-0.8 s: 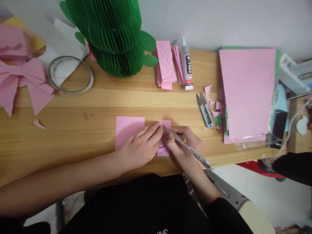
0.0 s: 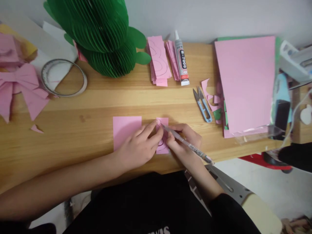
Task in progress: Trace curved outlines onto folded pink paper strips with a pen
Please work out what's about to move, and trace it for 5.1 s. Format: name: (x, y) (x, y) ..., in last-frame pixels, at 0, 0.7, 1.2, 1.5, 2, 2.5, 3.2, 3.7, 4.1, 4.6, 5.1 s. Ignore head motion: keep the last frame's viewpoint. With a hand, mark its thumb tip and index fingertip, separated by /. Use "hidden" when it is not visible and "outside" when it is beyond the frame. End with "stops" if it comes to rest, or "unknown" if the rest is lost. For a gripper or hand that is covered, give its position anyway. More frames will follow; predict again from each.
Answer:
clear gel pen: (188, 144) (190, 152) (188, 155) (187, 157) (187, 160) (189, 158) (187, 156) (186, 155) (192, 161) (175, 172) (173, 172)
left hand: (156, 140)/(161, 134) (156, 141)/(160, 134) (156, 139)/(160, 134) (155, 139)/(161, 135) (155, 139)/(162, 135) (156, 139)/(161, 135) (156, 140)/(161, 135) (154, 139)/(162, 134) (155, 139)/(162, 135) (153, 136)/(160, 131) (150, 129)/(157, 128)
right hand: (170, 132)/(169, 131) (173, 137)/(171, 136) (172, 138)/(171, 137) (172, 142)/(170, 140) (170, 144)/(169, 143) (170, 143)/(170, 141) (170, 140)/(171, 138) (171, 139)/(171, 137) (173, 143)/(173, 141) (165, 153)/(161, 148) (165, 152)/(162, 147)

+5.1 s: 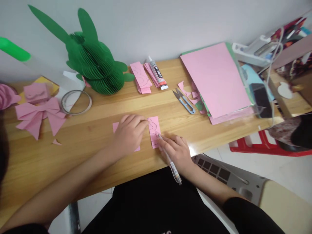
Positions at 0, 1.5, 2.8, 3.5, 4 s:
clear gel pen: (170, 161) (181, 135) (179, 138) (179, 141) (181, 144)
left hand: (142, 126)/(150, 126) (154, 152)/(157, 141) (153, 149)/(156, 141) (153, 148)/(155, 144) (152, 148)/(158, 141)
right hand: (160, 145)/(157, 141) (163, 132)/(159, 132) (161, 132)/(157, 133) (162, 135)/(158, 134) (164, 136)/(160, 135)

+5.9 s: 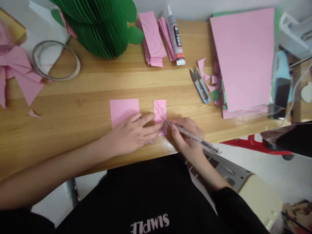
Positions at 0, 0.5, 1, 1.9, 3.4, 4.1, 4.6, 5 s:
clear gel pen: (192, 136) (193, 143) (192, 146) (176, 155) (193, 146) (192, 148) stops
left hand: (152, 135)/(159, 133) (154, 135)/(158, 133) (153, 135)/(158, 133) (154, 134)/(159, 131) (153, 128)/(158, 132) stops
right hand: (172, 125)/(167, 125) (173, 130)/(169, 128) (172, 132)/(168, 129) (170, 139)/(163, 132) (170, 128)/(171, 129) (170, 129)/(170, 131) stops

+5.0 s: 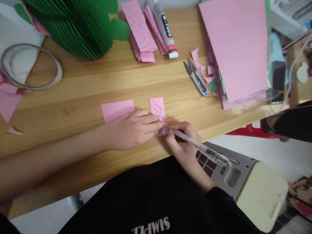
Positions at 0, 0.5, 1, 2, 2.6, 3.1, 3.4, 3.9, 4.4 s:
right hand: (171, 129)/(171, 132) (171, 130)/(172, 132) (170, 131)/(170, 133) (168, 131)/(169, 134) (169, 132)/(169, 133) (168, 132)/(169, 133) (169, 132)/(169, 133) (167, 133)/(167, 134) (166, 133)/(166, 134)

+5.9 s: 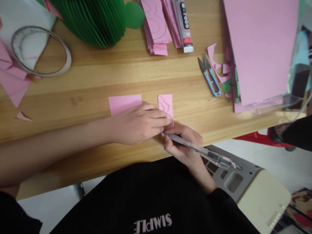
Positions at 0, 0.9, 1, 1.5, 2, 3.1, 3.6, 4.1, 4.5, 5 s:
clear gel pen: (201, 151) (187, 163) (182, 161) (181, 162) (204, 118) (199, 115) (203, 112) (195, 112) (193, 111) (198, 113)
left hand: (160, 126)/(166, 130) (163, 129)/(162, 127) (164, 131)/(160, 127) (154, 128)/(159, 117) (153, 130)/(160, 117) (154, 131)/(157, 118) stops
right hand: (167, 135)/(166, 136) (174, 135)/(170, 129) (173, 136)/(168, 129) (172, 136)/(168, 129) (173, 111)/(169, 109) (164, 114)/(163, 112) (170, 111)/(168, 109) (166, 108)/(161, 105) (165, 106)/(160, 104) (167, 109)/(163, 107)

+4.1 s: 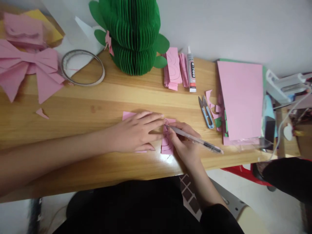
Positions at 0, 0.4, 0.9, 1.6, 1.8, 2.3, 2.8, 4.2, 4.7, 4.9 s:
clear gel pen: (194, 139) (193, 138) (196, 141) (193, 139) (193, 139) (203, 159) (198, 160) (196, 168) stops
right hand: (170, 130)/(166, 127) (169, 129)/(165, 126) (170, 131)/(168, 129) (169, 130)/(166, 126) (170, 130)/(167, 127) (174, 143)/(176, 139) (171, 146)/(172, 142) (170, 152)/(168, 151) stops

